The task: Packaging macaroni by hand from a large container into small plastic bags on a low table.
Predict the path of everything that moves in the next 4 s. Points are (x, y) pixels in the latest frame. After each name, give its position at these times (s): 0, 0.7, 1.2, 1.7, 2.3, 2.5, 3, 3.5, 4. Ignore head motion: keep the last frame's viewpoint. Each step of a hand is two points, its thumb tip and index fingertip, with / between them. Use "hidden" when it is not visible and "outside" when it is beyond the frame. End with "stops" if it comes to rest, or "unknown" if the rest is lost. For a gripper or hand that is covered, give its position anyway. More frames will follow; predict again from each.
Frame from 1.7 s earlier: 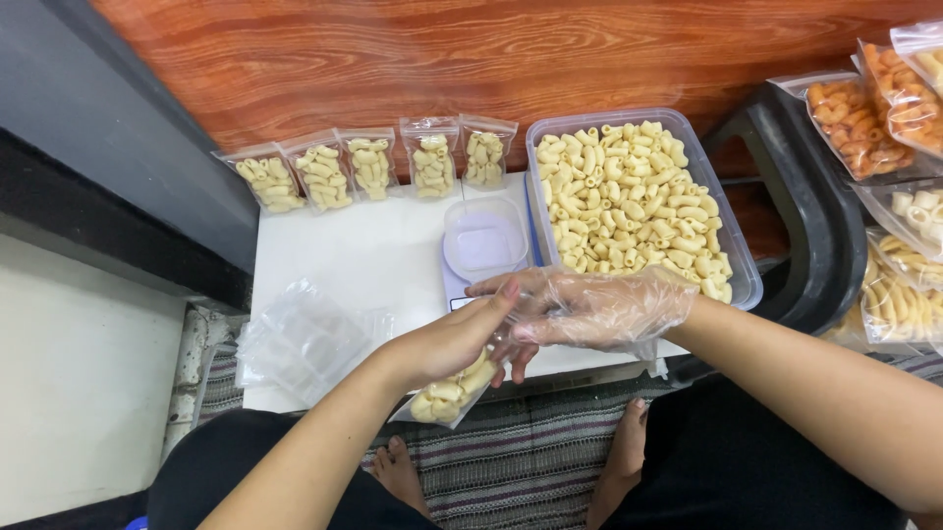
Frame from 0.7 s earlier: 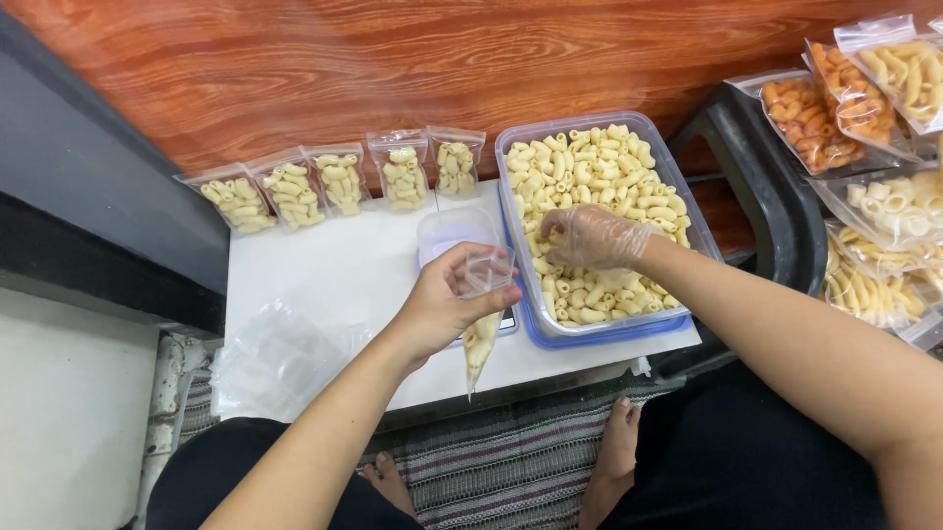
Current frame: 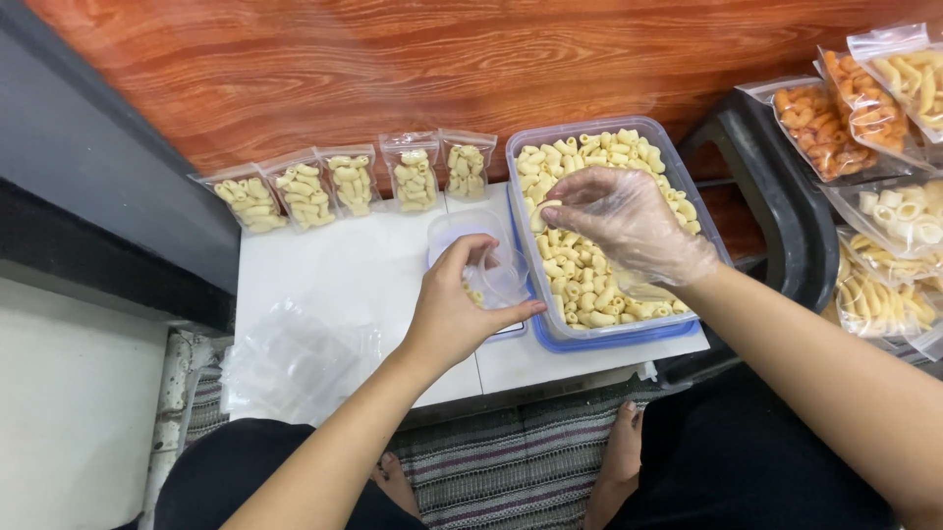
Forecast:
small clear zip bag of macaroni: (489, 283) (468, 296) (481, 288) (479, 350) (484, 371) (485, 367) (482, 376) stops
left hand: (538, 311)/(496, 247) (542, 319)/(507, 248) (490, 343)/(465, 254) (494, 373)/(494, 339) (491, 376)/(515, 330) (489, 376)/(511, 327) (490, 378)/(517, 334) (501, 364)/(512, 325) (514, 381)/(517, 331)
right hand: (537, 225)/(542, 199) (518, 299)/(506, 296) (547, 300)/(535, 299) (536, 337)/(508, 338) (539, 358)/(528, 356) (526, 346)/(520, 350) (533, 345)/(518, 359) (522, 366)/(516, 354) (532, 360)/(522, 362)

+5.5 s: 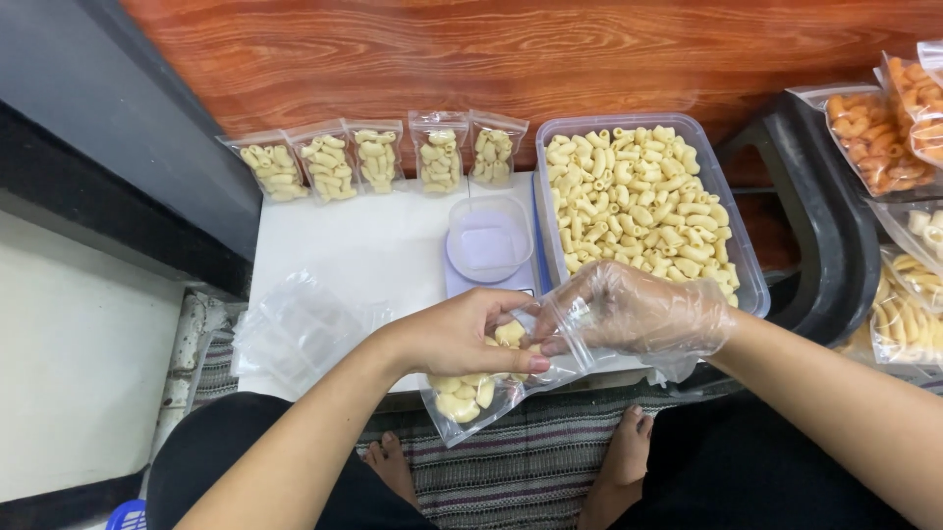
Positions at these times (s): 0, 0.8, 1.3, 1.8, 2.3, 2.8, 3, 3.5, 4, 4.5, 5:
small clear zip bag of macaroni: (498, 365) (499, 349) (502, 345) (503, 271) (504, 241) (504, 255) stops
left hand: (536, 366)/(546, 325) (539, 333)/(539, 276) (551, 338)/(554, 271) (476, 211)/(424, 152) (466, 213)/(454, 210) (500, 245)/(484, 220) (501, 245)/(487, 219) (498, 241)/(490, 220) (501, 257)/(493, 231) stops
right hand: (562, 348)/(553, 351) (529, 346)/(534, 344) (548, 356)/(563, 364) (541, 290)/(535, 287) (588, 238)/(565, 233) (595, 277)/(540, 263) (607, 267)/(555, 254) (593, 264)/(538, 246) (593, 259)/(530, 261) (602, 265)/(551, 271) (617, 271)/(549, 291)

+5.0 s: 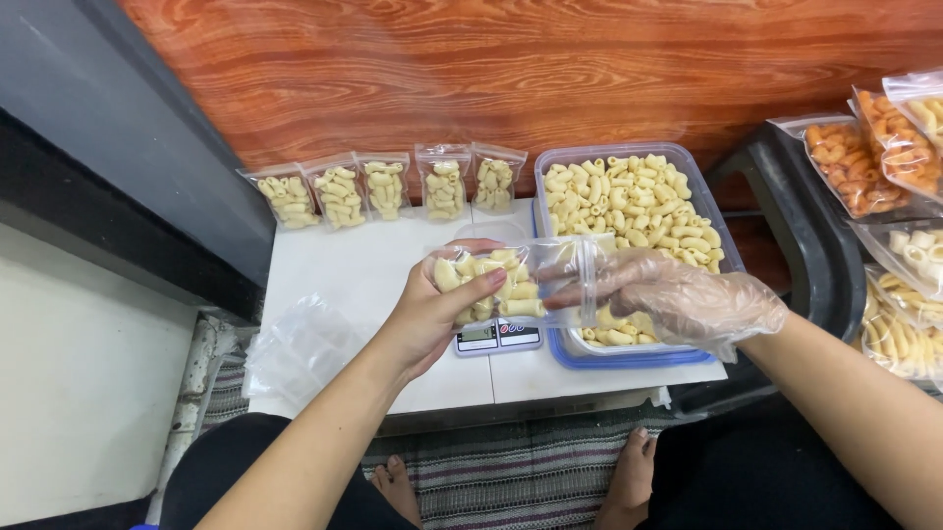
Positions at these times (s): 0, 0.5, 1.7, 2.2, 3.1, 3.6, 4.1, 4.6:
small clear zip bag of macaroni: (508, 283) (502, 280) (508, 280) (510, 277) (509, 317) (507, 278) (503, 263) (483, 250)
left hand: (499, 276)/(496, 249) (518, 312)/(497, 250) (516, 309)/(496, 253) (516, 305)/(504, 255) (538, 331)/(549, 301) (534, 297)/(519, 256) (527, 282)/(506, 253) (502, 263)/(480, 231)
right hand: (613, 293)/(549, 312) (645, 325)/(540, 306) (618, 292)/(541, 282) (615, 317)/(530, 269) (629, 189)/(599, 208) (637, 191)/(587, 217) (592, 255)/(532, 231) (579, 248)/(518, 239)

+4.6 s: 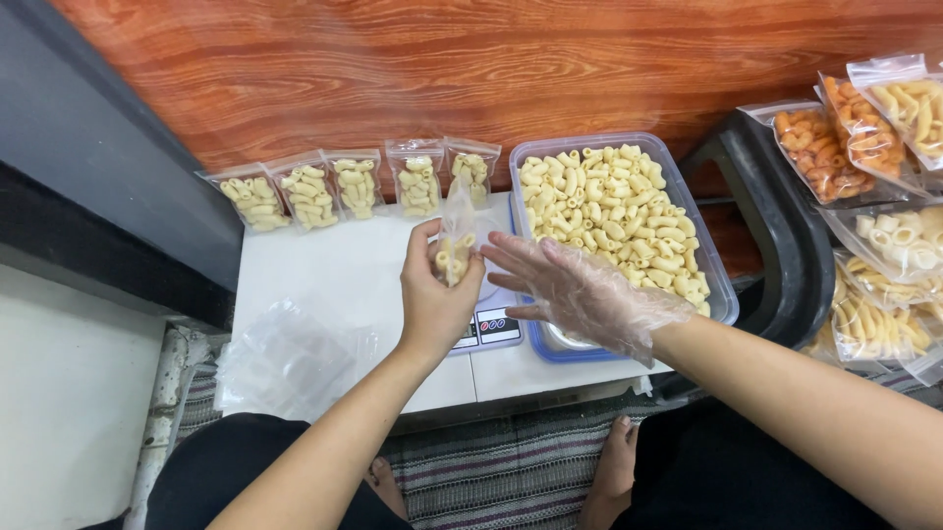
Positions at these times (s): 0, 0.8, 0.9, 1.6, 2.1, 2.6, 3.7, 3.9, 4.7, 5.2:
small clear zip bag of macaroni: (455, 246) (472, 283) (480, 286) (467, 296) (482, 292) (496, 294) (491, 291) (492, 291) (495, 294) (489, 319)
pinch of macaroni pieces: hidden hidden hidden hidden (580, 246) (543, 266) (550, 263) (545, 262) (515, 291) hidden
left hand: (475, 259)/(451, 227) (505, 296)/(491, 256) (513, 301)/(498, 262) (504, 306)/(490, 244) (527, 317)/(491, 264) (532, 322)/(501, 270) (528, 315)/(485, 262) (531, 319)/(487, 266) (530, 318)/(491, 259) (540, 345)/(513, 277)
right hand: (549, 241)/(489, 234) (584, 258)/(579, 242) (572, 272)/(568, 246) (561, 276)/(562, 255) (577, 257)/(575, 240) (551, 274)/(543, 264) (534, 256)/(531, 260) (551, 247)/(516, 254) (536, 290)/(526, 284) (535, 341)/(520, 336)

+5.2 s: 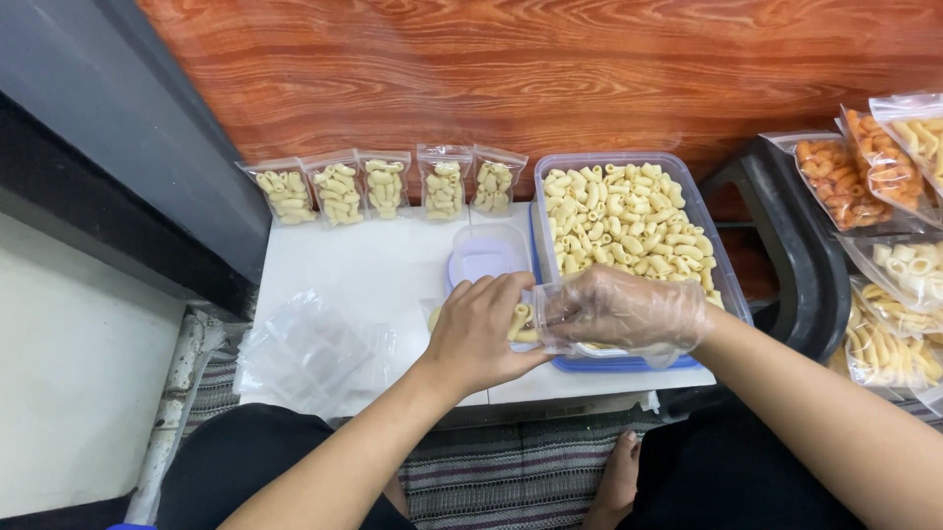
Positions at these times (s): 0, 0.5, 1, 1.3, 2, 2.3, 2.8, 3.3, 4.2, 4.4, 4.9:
small clear zip bag of macaroni: (508, 319) (515, 325) (512, 325) (518, 325) (515, 347) (510, 370) (507, 361) (509, 362) (498, 368) (506, 341) (503, 298)
left hand: (557, 348)/(534, 280) (526, 364)/(516, 318) (527, 346)/(516, 316) (528, 360)/(520, 330) (536, 370)/(526, 342) (543, 390)/(529, 370) (543, 377)/(526, 362) (547, 361)/(530, 357) (537, 353)/(525, 341) (542, 338)/(530, 322) (517, 280)/(509, 261)
right hand: (553, 344)/(538, 339) (567, 317)/(551, 303) (596, 287)/(555, 306) (596, 282)/(563, 335) (572, 328)/(553, 314) (547, 379)/(541, 373) (551, 348)/(544, 349) (541, 335)/(541, 325) (551, 333)/(535, 342) (562, 297)/(533, 305) (598, 308)/(606, 286)

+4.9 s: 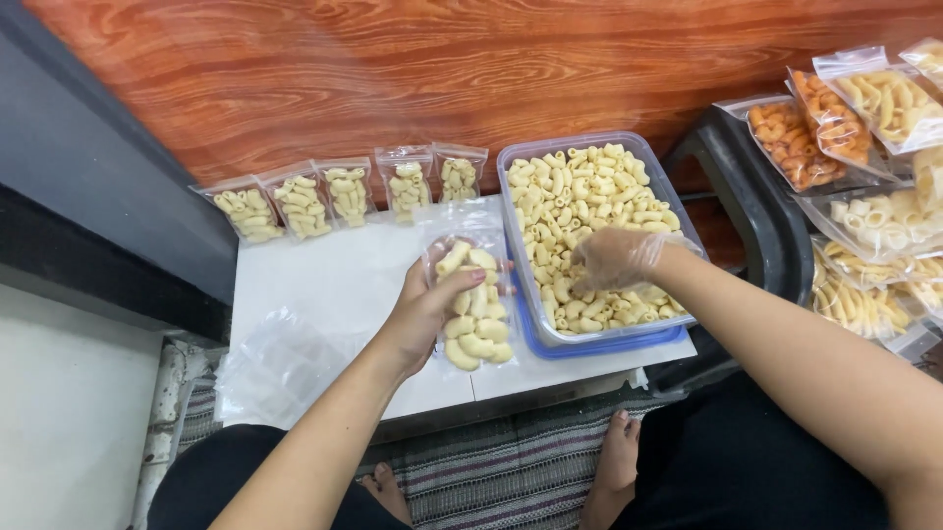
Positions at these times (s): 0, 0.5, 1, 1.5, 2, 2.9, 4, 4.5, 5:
small clear zip bag of macaroni: (470, 294) (471, 283) (486, 289) (493, 290) (505, 293) (486, 278) (454, 250) (453, 254) (449, 269)
pinch of macaroni pieces: hidden hidden hidden (567, 228) (545, 267) hidden hidden hidden hidden
left hand: (481, 275)/(474, 256) (474, 251)/(471, 231) (527, 329)/(496, 240) (529, 317)/(495, 249) (535, 322)/(500, 254) (526, 287)/(479, 229) (426, 238)/(389, 200) (343, 302)/(318, 267) (357, 311)/(330, 278)
right hand: (573, 295)/(580, 272) (576, 304)/(567, 278) (578, 273)/(571, 262) (580, 232)/(568, 218) (563, 279)/(544, 258) (583, 262)/(567, 246) (491, 225)/(483, 219) (480, 253)/(466, 245) (504, 249)/(495, 247)

